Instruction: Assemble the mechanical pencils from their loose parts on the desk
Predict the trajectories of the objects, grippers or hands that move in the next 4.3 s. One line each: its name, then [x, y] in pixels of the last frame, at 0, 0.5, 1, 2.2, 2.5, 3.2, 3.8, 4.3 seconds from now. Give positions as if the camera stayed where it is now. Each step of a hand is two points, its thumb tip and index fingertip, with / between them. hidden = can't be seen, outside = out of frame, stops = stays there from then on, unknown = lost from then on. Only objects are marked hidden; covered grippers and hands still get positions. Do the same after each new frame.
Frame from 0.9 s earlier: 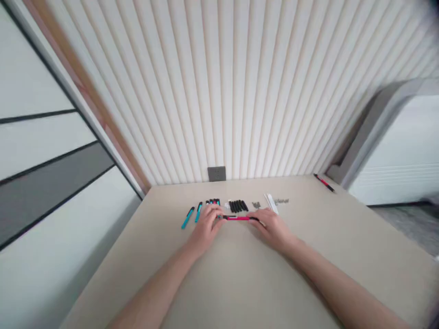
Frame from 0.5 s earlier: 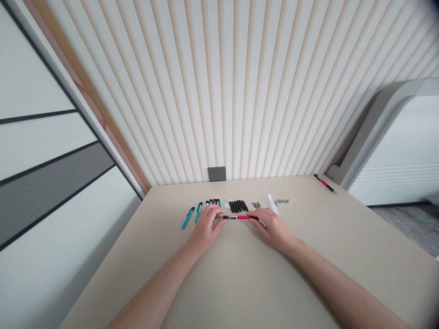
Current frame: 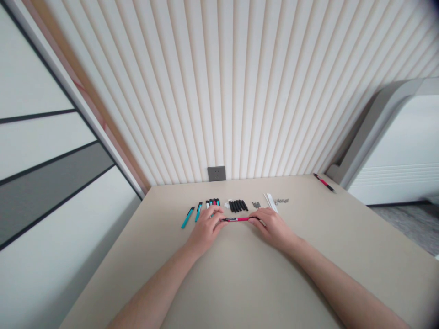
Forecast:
red mechanical pencil: [239, 219] [238, 214] [238, 214] [235, 211] [236, 212] [236, 211] [238, 214] [230, 219]
left hand: [226, 223]/[226, 222] [222, 219]/[224, 217] [222, 218]/[224, 218] [219, 214]/[220, 213] [218, 215]/[221, 214] [219, 215]/[221, 215] [221, 217]/[222, 216] [221, 212]/[220, 205]
right hand: [251, 221]/[248, 221] [280, 199]/[279, 199] [279, 204]/[278, 202] [256, 211]/[254, 208] [256, 210]/[257, 218] [258, 209]/[254, 218] [257, 210]/[261, 224] [242, 235]/[248, 243]

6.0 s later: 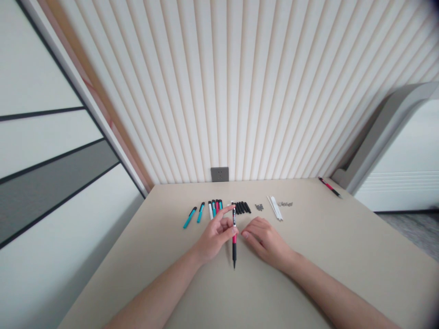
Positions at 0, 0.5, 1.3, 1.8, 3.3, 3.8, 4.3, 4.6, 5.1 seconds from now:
red mechanical pencil: [235, 238] [233, 227] [280, 185] [327, 187] stops
metal cone tip: [235, 265] [239, 251] hidden hidden hidden hidden hidden hidden hidden
left hand: [238, 230]/[236, 209] [233, 222]/[224, 200] [231, 220]/[235, 216] [236, 226]/[241, 230] [237, 227]/[241, 235] [226, 221]/[230, 222] [203, 213]/[206, 206] [197, 212]/[198, 210] [191, 210]/[192, 209]
right hand: [246, 235]/[246, 242] [245, 238]/[244, 243] [287, 195]/[286, 194] [336, 196]/[336, 199] [338, 195]/[336, 194] [301, 197]/[295, 191] [262, 213]/[253, 212] [274, 210]/[265, 209] [269, 212]/[262, 207]

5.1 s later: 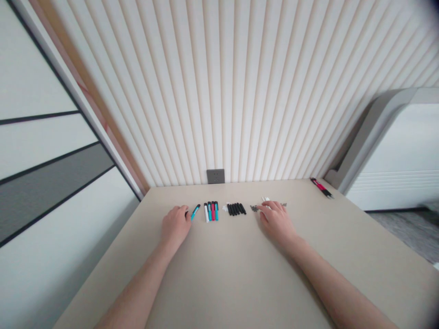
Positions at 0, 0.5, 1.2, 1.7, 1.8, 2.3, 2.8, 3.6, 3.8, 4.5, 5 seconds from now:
teal pencil barrel with black clip: [186, 215] [188, 213] [192, 209] [212, 223] [213, 223] [215, 224] [217, 225] [219, 225] [218, 225] [226, 220] [232, 221]
left hand: [187, 213]/[188, 211] [188, 208]/[190, 205] [197, 208]/[199, 203] [216, 223]/[220, 217] [217, 224]/[221, 218] [220, 225]/[225, 221] [220, 225]/[226, 220] [222, 226]/[227, 221] [222, 226]/[226, 220] [220, 223]/[222, 215] [222, 227]/[226, 221]
right hand: [263, 213]/[257, 208] [260, 214]/[256, 213] [260, 214]/[257, 214] [260, 214]/[258, 215] [260, 214]/[258, 215] [261, 214]/[259, 215] [255, 215]/[251, 214] [229, 200]/[228, 202] [228, 200]/[226, 202] [251, 217]/[245, 214] [248, 215]/[243, 213]

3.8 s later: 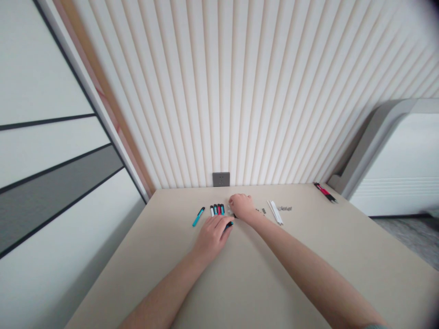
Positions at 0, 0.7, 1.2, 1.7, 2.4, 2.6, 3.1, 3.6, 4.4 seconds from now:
teal pencil barrel with black clip: [227, 227] [234, 221] [240, 223] [240, 222] [239, 223] [240, 225] [240, 230] [234, 221] [235, 225]
left hand: [231, 227]/[234, 222] [228, 224]/[230, 217] [230, 229]/[234, 223] [231, 227]/[236, 220] [230, 228]/[236, 218] [232, 230]/[237, 218] [238, 234]/[238, 232] [231, 227]/[231, 226] [230, 228]/[231, 227]
right hand: [234, 203]/[231, 204] [258, 219]/[251, 216] [255, 218]/[250, 216] [258, 215]/[254, 213] [252, 223]/[249, 220] [252, 225]/[249, 222] [251, 232]/[246, 229] [276, 214]/[274, 215] [278, 215]/[278, 219]

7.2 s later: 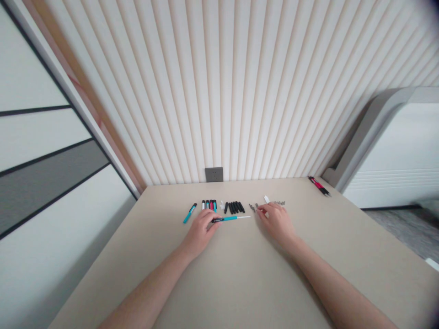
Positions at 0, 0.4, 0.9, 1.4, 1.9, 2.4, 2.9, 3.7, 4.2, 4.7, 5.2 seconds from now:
white lead tube: [243, 217] [242, 215] [239, 213] [241, 215] [239, 213] [239, 213] [239, 213] [240, 218] [239, 219] [236, 210] [237, 211]
small metal spring: [257, 210] [259, 211] [250, 210] [249, 214] [249, 211] [249, 211] [249, 211] [245, 217] [242, 218] hidden hidden
right hand: [259, 209]/[258, 212] [261, 209]/[262, 216] [254, 211]/[253, 213] [252, 213]/[250, 215] [253, 211]/[252, 214] [254, 211]/[252, 213] [254, 211]/[252, 213] [250, 217]/[248, 218] [248, 219]/[246, 222] [246, 216]/[242, 211] [246, 214]/[245, 209]

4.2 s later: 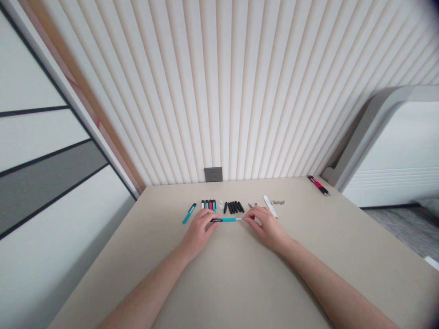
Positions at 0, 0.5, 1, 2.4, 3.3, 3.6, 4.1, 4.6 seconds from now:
white lead tube: [239, 219] [235, 209] [237, 211] [236, 209] [239, 217] hidden hidden hidden
black pencil grip: [241, 207] [241, 207] [245, 210] [255, 206] [246, 217] [245, 221] [245, 222] [243, 218]
right hand: [247, 219]/[246, 222] [245, 216]/[242, 211] [245, 214]/[245, 209] [256, 206]/[253, 205] [248, 218]/[245, 216] [246, 223]/[241, 222] [244, 225]/[241, 224] [245, 226]/[242, 215]

